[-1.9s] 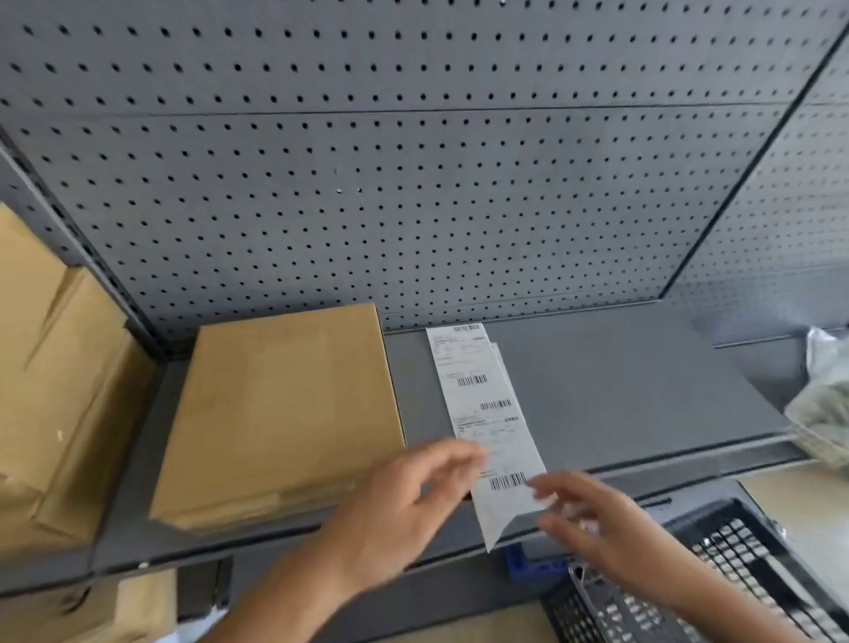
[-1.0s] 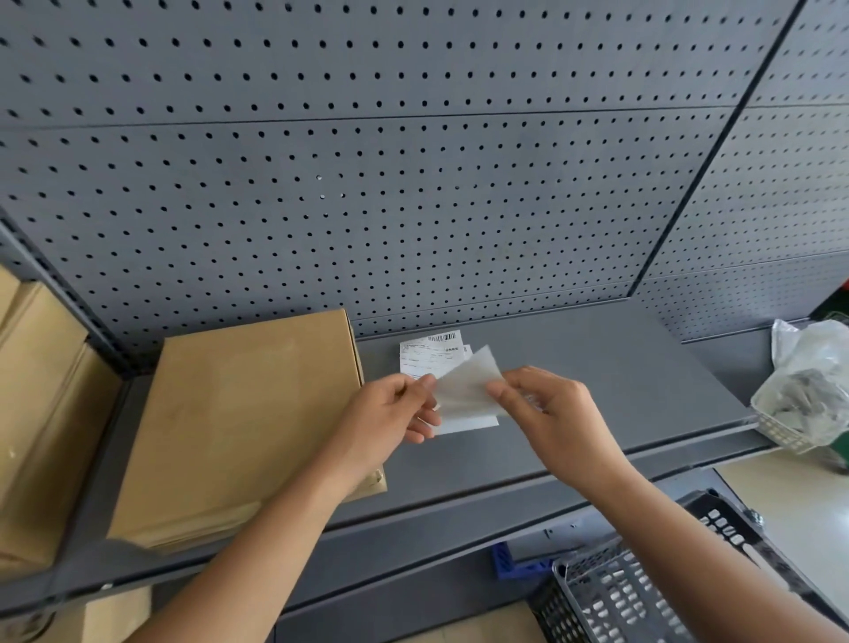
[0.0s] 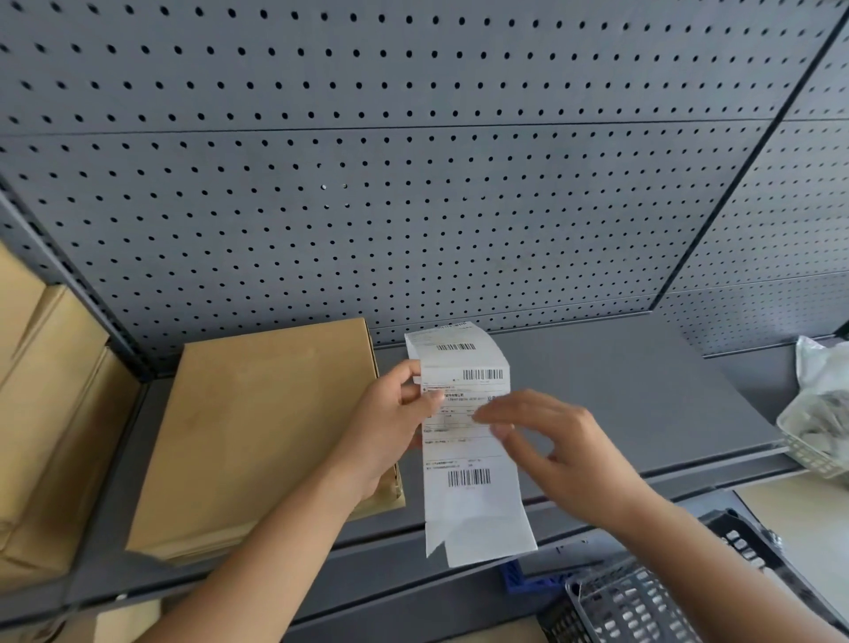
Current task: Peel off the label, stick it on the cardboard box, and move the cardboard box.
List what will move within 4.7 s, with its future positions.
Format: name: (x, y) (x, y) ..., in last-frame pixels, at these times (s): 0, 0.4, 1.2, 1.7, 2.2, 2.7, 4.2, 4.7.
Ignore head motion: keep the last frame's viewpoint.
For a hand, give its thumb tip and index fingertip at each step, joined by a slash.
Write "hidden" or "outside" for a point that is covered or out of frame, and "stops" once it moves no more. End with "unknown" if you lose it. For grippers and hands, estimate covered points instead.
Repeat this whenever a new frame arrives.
strip of labels on backing paper: (468, 444) (463, 447) (460, 446) (465, 448) (473, 462) (473, 454) (466, 431) (466, 431)
white barcode shipping label: (467, 435) (458, 440) (452, 430) (457, 438) (433, 430) (500, 351) (280, 382) (265, 399)
white barcode shipping label: (454, 345) (441, 349) (440, 344) (449, 345) (444, 348) (444, 343) (445, 380) (445, 380)
left hand: (442, 392)/(448, 376) (431, 382)/(457, 381) (437, 368)/(442, 377) (433, 371)/(438, 380) (426, 376)/(428, 392) (433, 391)/(445, 402) (239, 363)/(253, 364) (232, 384)/(237, 381)
right hand: (498, 419)/(479, 409) (454, 391)/(449, 368) (458, 376)/(453, 374) (461, 377)/(449, 378) (492, 369)/(477, 367) (605, 280)/(594, 264) (319, 363)/(309, 363) (299, 378)/(303, 360)

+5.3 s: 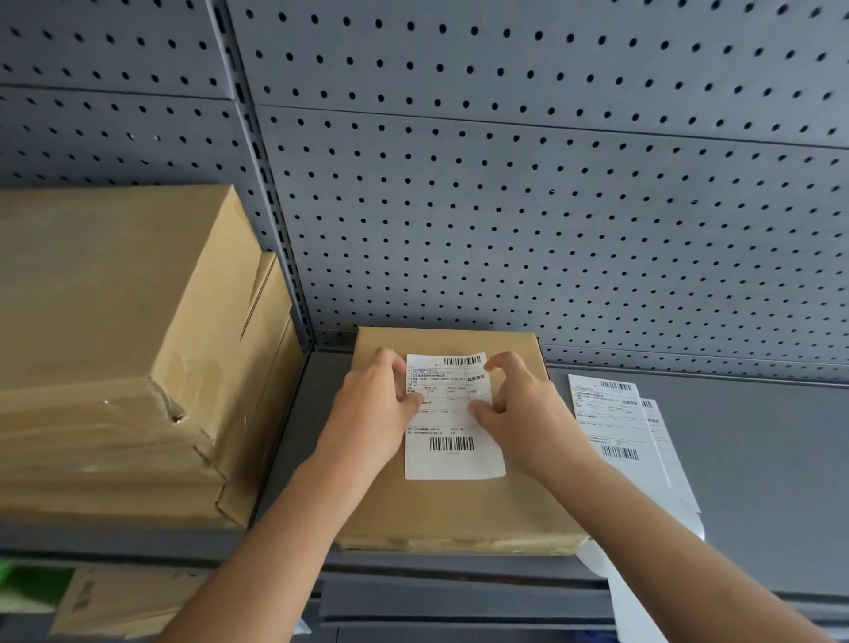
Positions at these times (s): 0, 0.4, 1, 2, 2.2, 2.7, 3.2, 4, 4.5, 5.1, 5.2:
brown cardboard box: (455, 437) (455, 437) (455, 437) (455, 437) (455, 437) (455, 437) (454, 443) (750, 404) outside outside outside
white barcode shipping label: (451, 415) (450, 417) (449, 415) (449, 415) (449, 415) (449, 415) (453, 417) (759, 371) outside outside outside
left hand: (420, 390)/(404, 369) (440, 394)/(442, 347) (417, 387)/(411, 340) (416, 439)/(411, 381) (448, 492)/(451, 420) (386, 499)/(375, 426) (386, 456)/(382, 432) (636, 394)/(624, 364) (840, 432)/(807, 404) outside/(778, 437) outside/(777, 436)
right hand: (477, 398)/(486, 367) (455, 395)/(451, 362) (466, 397)/(477, 353) (497, 448)/(499, 386) (472, 493)/(467, 424) (538, 517)/(533, 441) (535, 468)/(530, 442) outside/(816, 434) outside outside outside

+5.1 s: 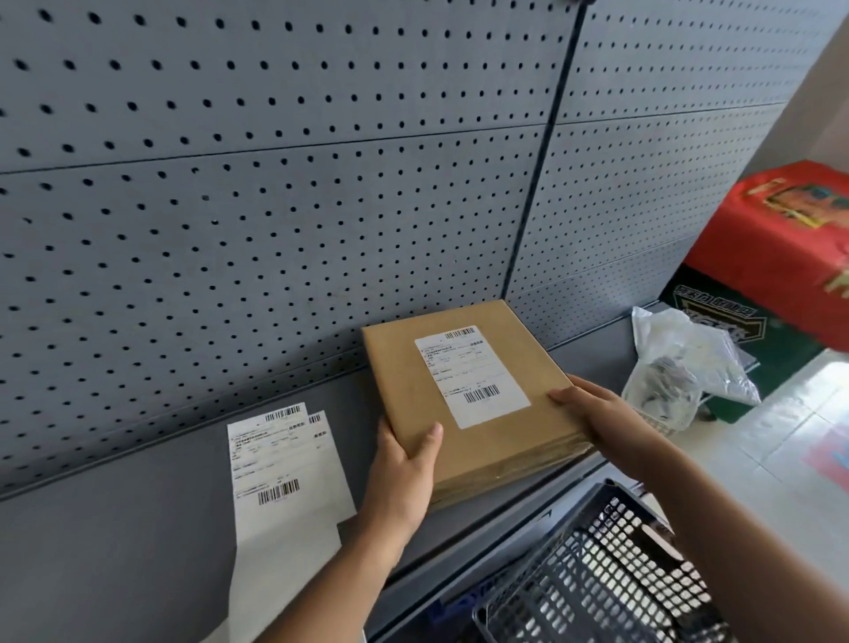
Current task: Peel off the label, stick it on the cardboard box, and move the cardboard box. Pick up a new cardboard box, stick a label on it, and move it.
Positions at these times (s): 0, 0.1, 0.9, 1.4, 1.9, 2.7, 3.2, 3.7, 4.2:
brown cardboard box: (474, 395) (473, 395) (300, 499) stops
strip of labels on backing paper: (285, 524) (285, 524) (285, 524) (285, 524) (285, 524) (285, 524) (285, 524) (285, 524) (298, 548)
white barcode shipping label: (471, 375) (470, 375) (385, 420) stops
white barcode shipping label: (272, 464) (272, 464) (272, 464) (272, 464) (272, 464) (272, 464) (272, 464) (272, 464) (322, 448)
left hand: (435, 422)/(402, 407) (436, 422)/(400, 406) outside unknown
right hand: (554, 394)/(537, 383) (554, 393)/(539, 383) (150, 364)/(151, 322) outside unknown

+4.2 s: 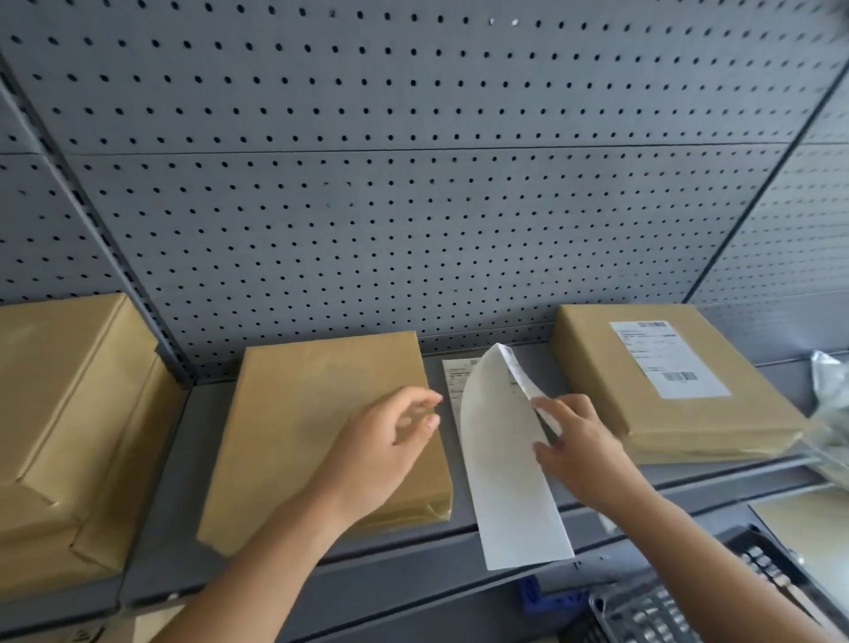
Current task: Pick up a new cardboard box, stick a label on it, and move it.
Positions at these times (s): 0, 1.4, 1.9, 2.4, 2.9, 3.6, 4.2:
strip of labels on backing paper: (511, 457) (501, 488) (500, 481) (502, 479) (510, 487) (515, 495) (508, 489)
white barcode shipping label: (528, 391) (481, 436) (478, 435) (482, 431) (488, 442) (492, 447) (487, 441)
left hand: (441, 413)/(448, 395) (471, 370)/(480, 384) (466, 365)/(479, 385) (468, 369)/(478, 384) (469, 372)/(474, 387) (476, 370)/(481, 389) (475, 372)/(480, 391)
right hand: (540, 444)/(535, 406) (498, 403)/(497, 386) (492, 389)/(492, 378) (488, 390)/(483, 374) (482, 391)/(479, 387) stops

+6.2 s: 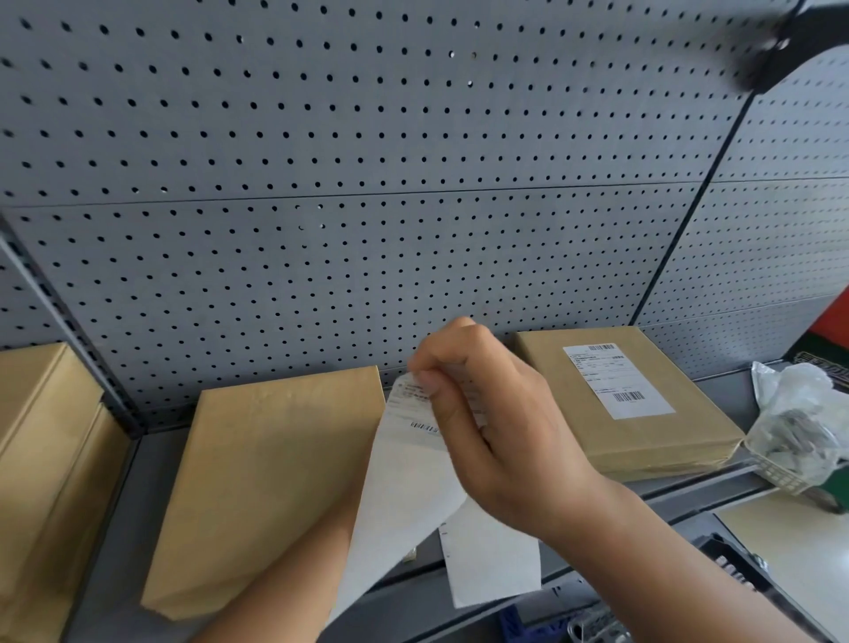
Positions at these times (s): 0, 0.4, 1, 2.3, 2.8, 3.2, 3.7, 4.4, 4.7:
white barcode shipping label: (418, 424) (441, 497) (426, 465) (277, 457) (285, 461) (280, 465) (287, 461) stops
right hand: (432, 373)/(420, 375) (389, 449)/(360, 460) (411, 380)/(400, 375) (313, 429)/(320, 394) (317, 436)/(324, 398) (291, 437)/(292, 409) (300, 441)/(314, 397) (278, 482)/(291, 432) (338, 461)/(348, 414)

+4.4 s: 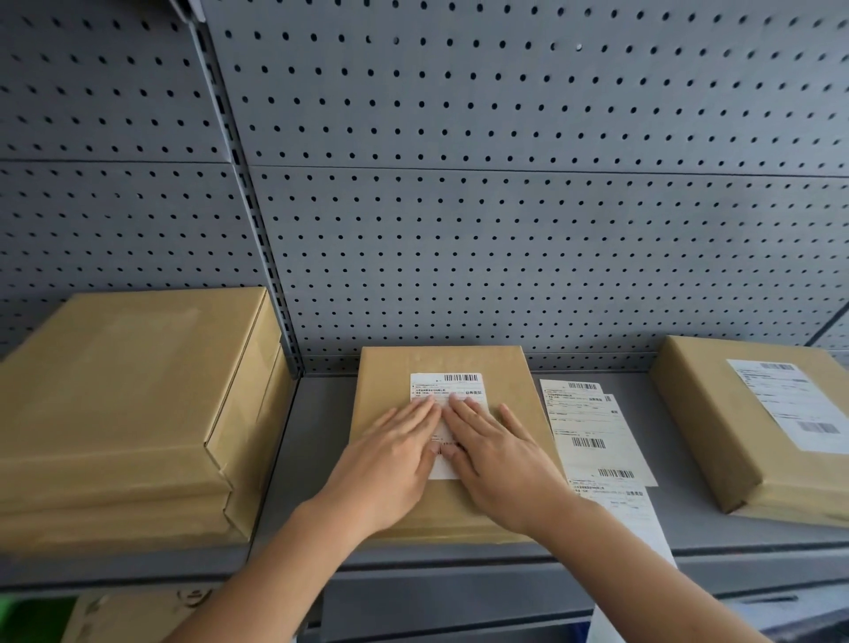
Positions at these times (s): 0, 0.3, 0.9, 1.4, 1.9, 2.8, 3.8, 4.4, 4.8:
brown cardboard box: (448, 440) (448, 440) (448, 440) (448, 440) (465, 432) outside outside outside hidden
white barcode shipping label: (447, 422) (447, 422) (447, 422) (447, 422) (464, 415) outside outside hidden hidden
left hand: (439, 433)/(442, 385) (434, 431)/(429, 383) (439, 485)/(440, 423) (373, 453)/(339, 412) (391, 443)/(388, 422) (830, 368)/(766, 354) (738, 328)/(684, 312) (336, 301)/(309, 294) (36, 361)/(6, 351)
right hand: (446, 441)/(448, 397) (492, 433)/(498, 391) (458, 489)/(456, 434) (535, 459)/(553, 411) (539, 448)/(537, 416) outside outside (535, 302)/(529, 278) (287, 339)/(291, 308)

